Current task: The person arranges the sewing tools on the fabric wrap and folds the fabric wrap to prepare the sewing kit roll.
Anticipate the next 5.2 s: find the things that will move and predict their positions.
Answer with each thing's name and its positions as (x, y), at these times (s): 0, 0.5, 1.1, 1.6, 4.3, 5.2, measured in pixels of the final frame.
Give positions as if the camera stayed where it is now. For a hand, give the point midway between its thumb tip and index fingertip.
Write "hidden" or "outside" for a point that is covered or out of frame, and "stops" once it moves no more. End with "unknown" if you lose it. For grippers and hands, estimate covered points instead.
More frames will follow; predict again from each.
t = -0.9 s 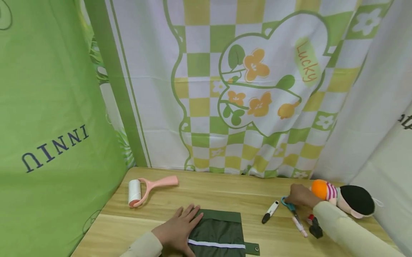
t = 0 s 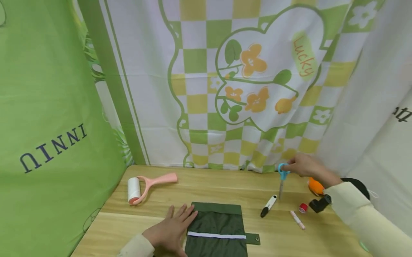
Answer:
blue-handled scissors: (283, 177) (219, 186) (198, 212) (196, 225) (194, 235) (194, 235)
red thread spool: (303, 208) (303, 208) (303, 208) hidden hidden (210, 221)
right hand: (286, 172) (223, 177) (201, 202) (201, 212) unknown

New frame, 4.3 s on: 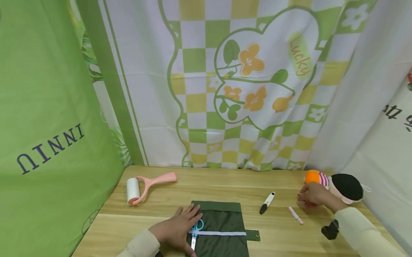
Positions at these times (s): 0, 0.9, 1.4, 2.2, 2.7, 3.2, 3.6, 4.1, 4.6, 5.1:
red thread spool: hidden (212, 217) (207, 218) (206, 228) (206, 227) (206, 228) (205, 231) (206, 221) (205, 225) (205, 229)

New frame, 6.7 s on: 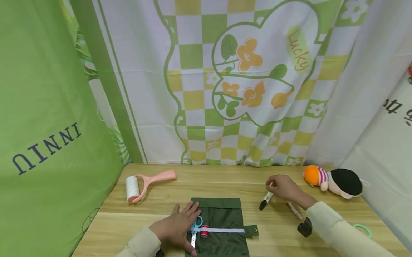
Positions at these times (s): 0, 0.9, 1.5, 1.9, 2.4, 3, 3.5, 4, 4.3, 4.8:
white and black thread snips: (267, 199) (261, 194) (223, 196) (214, 206) (213, 216) (214, 227) (214, 235) stops
right hand: (267, 187) (263, 182) (226, 185) (216, 193) (214, 204) (216, 211) (216, 219) (217, 220) (228, 199) (289, 192)

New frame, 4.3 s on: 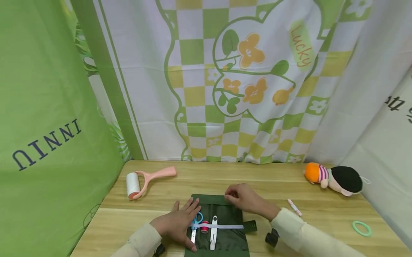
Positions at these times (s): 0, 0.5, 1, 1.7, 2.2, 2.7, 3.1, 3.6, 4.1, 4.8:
small pink and white tube: (294, 207) (294, 207) (293, 205) (249, 183) (222, 202) (222, 216) (224, 221) stops
right hand: (229, 196) (289, 190) (292, 202) (249, 176) (224, 194) (224, 209) (225, 214) stops

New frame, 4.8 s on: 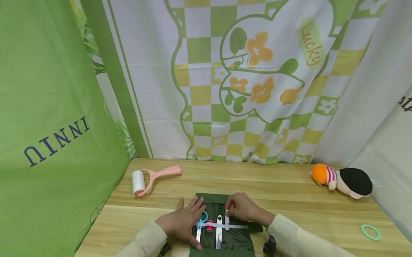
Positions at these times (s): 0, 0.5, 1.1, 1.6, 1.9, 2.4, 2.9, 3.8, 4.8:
small pink and white tube: (227, 220) (227, 224) (228, 228) (228, 219) (228, 223) (228, 222) (229, 224) (228, 224) (236, 216)
right hand: (229, 213) (230, 214) (231, 219) (227, 209) (229, 213) (229, 213) (231, 220) (230, 211) (253, 256)

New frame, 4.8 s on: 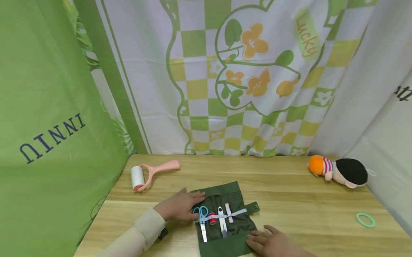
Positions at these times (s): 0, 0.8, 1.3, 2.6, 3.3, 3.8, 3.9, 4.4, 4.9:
dark green fabric wrap: (223, 218) (235, 216) (235, 218) (236, 211) (236, 211) (234, 211) (234, 212) (235, 208) (229, 208)
left hand: (206, 205) (210, 228) (208, 240) (214, 214) (213, 216) (210, 214) (210, 212) (210, 200) (205, 202)
right hand: (251, 247) (260, 249) (268, 242) (265, 223) (266, 224) (268, 216) (268, 214) (262, 201) (256, 200)

